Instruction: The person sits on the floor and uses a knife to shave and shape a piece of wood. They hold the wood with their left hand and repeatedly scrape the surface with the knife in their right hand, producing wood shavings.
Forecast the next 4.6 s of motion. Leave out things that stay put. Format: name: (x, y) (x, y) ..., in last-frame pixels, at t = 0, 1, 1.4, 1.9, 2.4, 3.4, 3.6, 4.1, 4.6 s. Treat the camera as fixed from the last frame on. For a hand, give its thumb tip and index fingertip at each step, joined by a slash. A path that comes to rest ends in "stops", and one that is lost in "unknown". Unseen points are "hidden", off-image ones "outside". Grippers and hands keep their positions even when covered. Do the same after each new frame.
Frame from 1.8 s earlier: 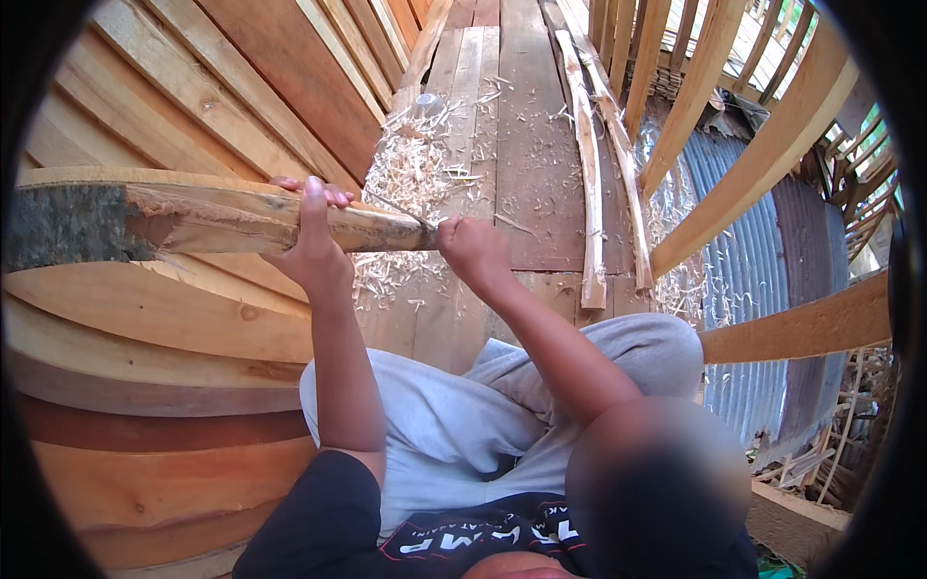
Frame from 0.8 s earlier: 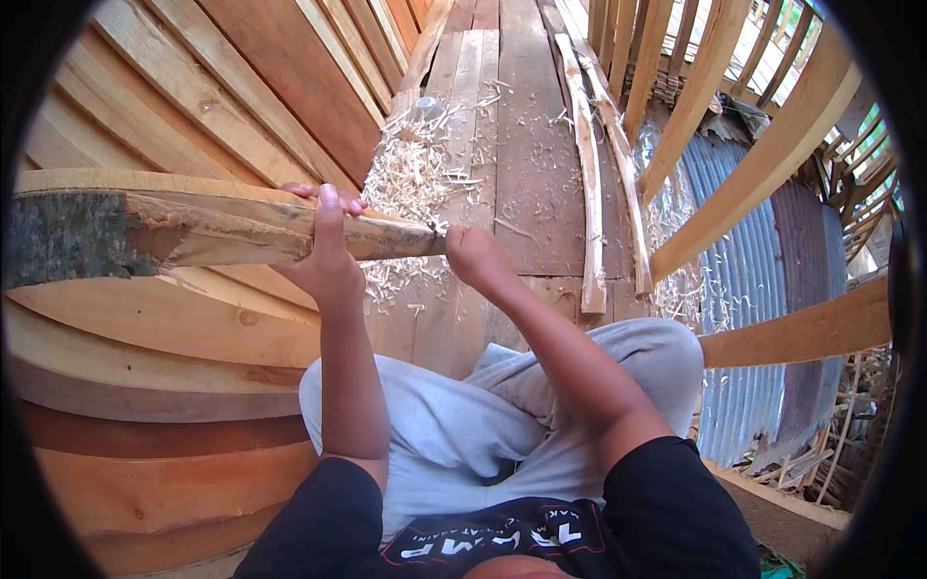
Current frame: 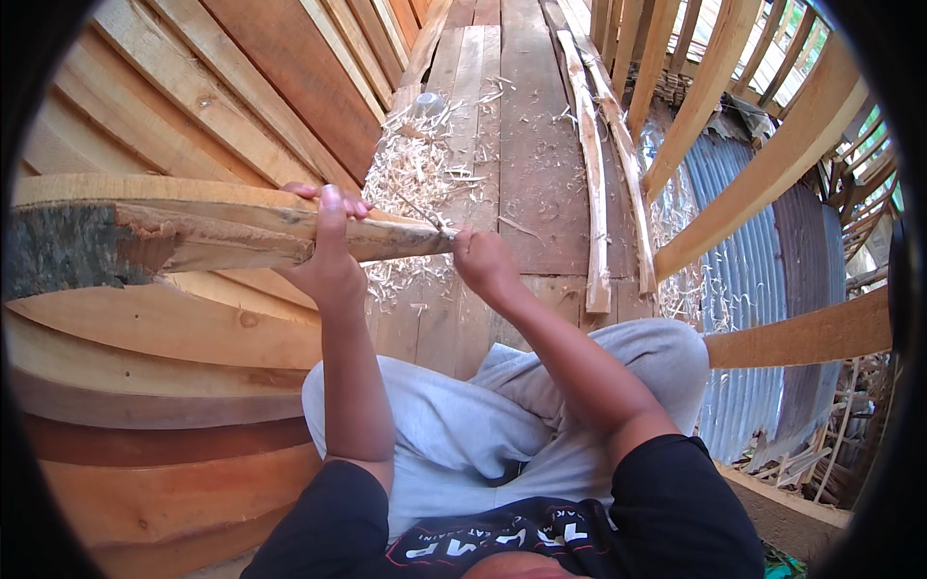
knife: (437, 226) (431, 216) (428, 220) (499, 168) (460, 240) (415, 238) (435, 230) (437, 234) (444, 225)
left hand: (330, 192)/(307, 189) (306, 195)/(287, 190) (309, 196)/(289, 191) (295, 196)/(277, 192) (306, 196)/(292, 187) (304, 199)/(288, 195) (307, 190)/(291, 188) (306, 197)/(292, 195) (314, 194)/(297, 194)
right hand: (458, 229)/(464, 253) (444, 225)/(458, 257) (442, 223)/(465, 254) (507, 177)/(503, 205) (459, 237)/(469, 259) (449, 236)/(453, 263) (451, 232)/(454, 260) (452, 234)/(454, 263) (473, 226)/(478, 251)

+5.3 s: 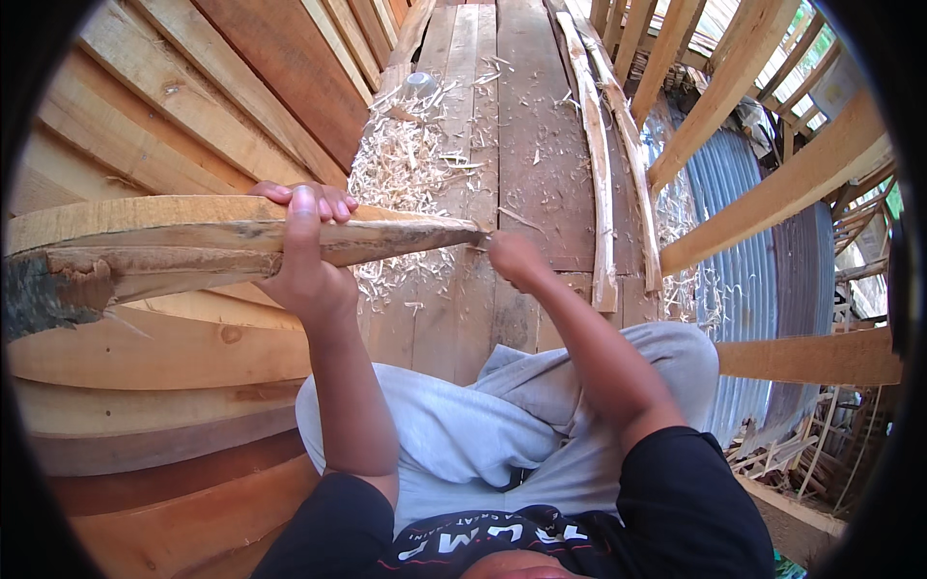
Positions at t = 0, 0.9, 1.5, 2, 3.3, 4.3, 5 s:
tapered piece of wood with bark: (232, 240) (238, 260) (247, 245) (244, 255) stops
knife: (479, 236) (427, 232) (472, 224) (431, 224) (450, 228) (452, 225) (457, 225)
left hand: (303, 195)/(286, 191) (303, 205)/(280, 202) (316, 195)/(294, 191) (302, 199)/(283, 199) (290, 192)/(270, 201) (280, 196)/(266, 203) (291, 192)/(274, 199)
right hand: (490, 246)/(499, 262) (455, 228)/(458, 251) (485, 241)/(489, 245) (462, 228)/(464, 253) (473, 224)/(471, 249) (467, 234)/(473, 253) (469, 231)/(469, 245)

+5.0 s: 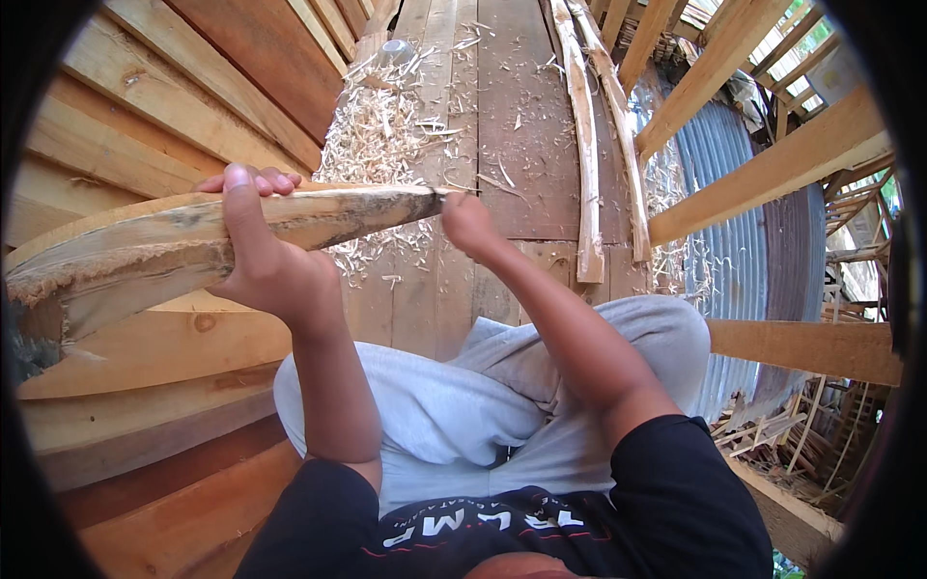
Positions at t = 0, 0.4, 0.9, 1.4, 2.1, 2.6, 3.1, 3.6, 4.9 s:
right hand: (447, 201)/(448, 216) (455, 196)/(453, 221) (448, 200)/(450, 228) (459, 207)/(468, 217) (456, 201)/(457, 217) (444, 202)/(447, 227) (460, 202)/(468, 211) (450, 198)/(452, 214) (463, 191)/(461, 217)

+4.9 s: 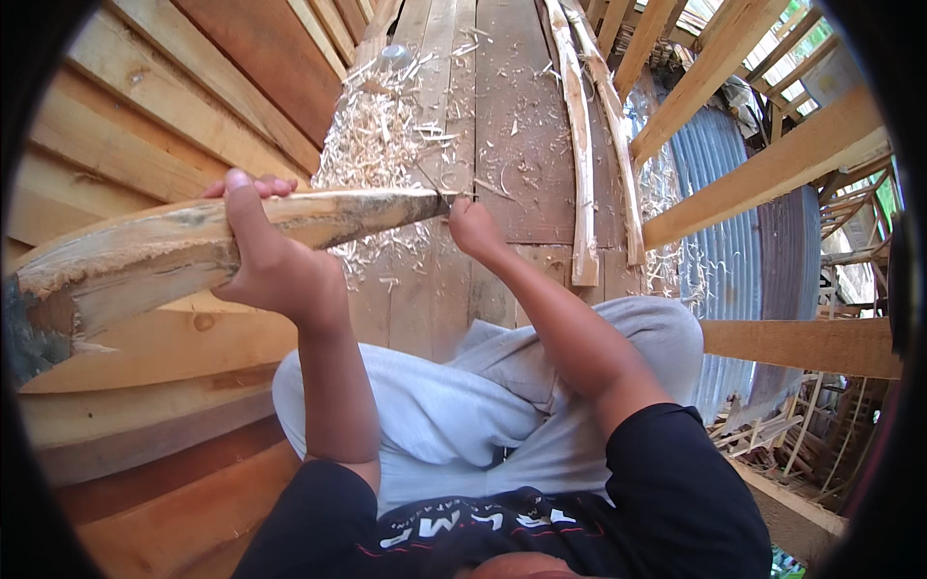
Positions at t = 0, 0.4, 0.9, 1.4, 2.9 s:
knife: (440, 198) (427, 196) (402, 201) (433, 193) (434, 201)
right hand: (459, 193)/(456, 219) (450, 192)/(445, 229) (432, 204)/(436, 219) (451, 200)/(449, 223) (432, 202)/(435, 222)

